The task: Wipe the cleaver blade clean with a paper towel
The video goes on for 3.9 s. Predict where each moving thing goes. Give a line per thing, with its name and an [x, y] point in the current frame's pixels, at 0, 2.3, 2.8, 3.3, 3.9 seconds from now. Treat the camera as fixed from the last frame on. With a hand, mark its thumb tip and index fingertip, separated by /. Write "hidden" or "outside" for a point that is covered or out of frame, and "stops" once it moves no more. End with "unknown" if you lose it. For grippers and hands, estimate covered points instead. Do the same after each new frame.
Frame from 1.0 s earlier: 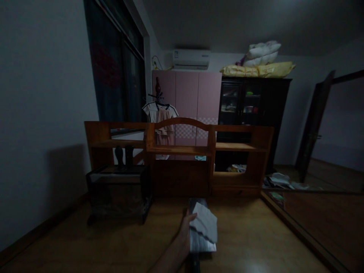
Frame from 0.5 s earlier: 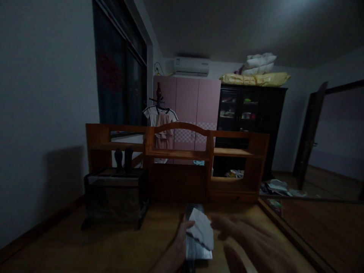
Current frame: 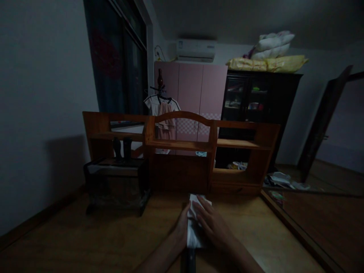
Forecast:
white paper towel: [199, 208] [211, 233] [198, 211] [203, 201] [195, 215]
left hand: [194, 202]/[204, 207] [191, 201]/[203, 206] [192, 202]/[204, 204] [193, 200]/[206, 201] [187, 200]/[202, 206]
right hand: [200, 218]/[194, 205] [207, 218]/[211, 233] [199, 221]/[193, 210] [203, 212]/[205, 197] [199, 223]/[191, 212]

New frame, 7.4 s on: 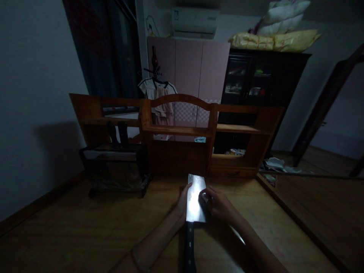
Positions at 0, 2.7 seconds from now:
white paper towel: [205, 199] [197, 196]
right hand: [211, 201]/[203, 198] [199, 200]/[191, 189]

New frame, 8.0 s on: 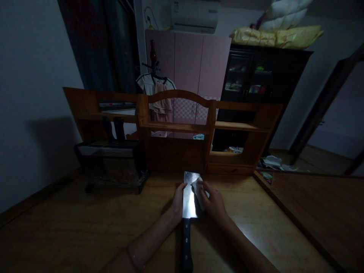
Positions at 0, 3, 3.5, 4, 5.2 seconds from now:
right hand: [201, 189]/[198, 183] [206, 184]/[205, 185] stops

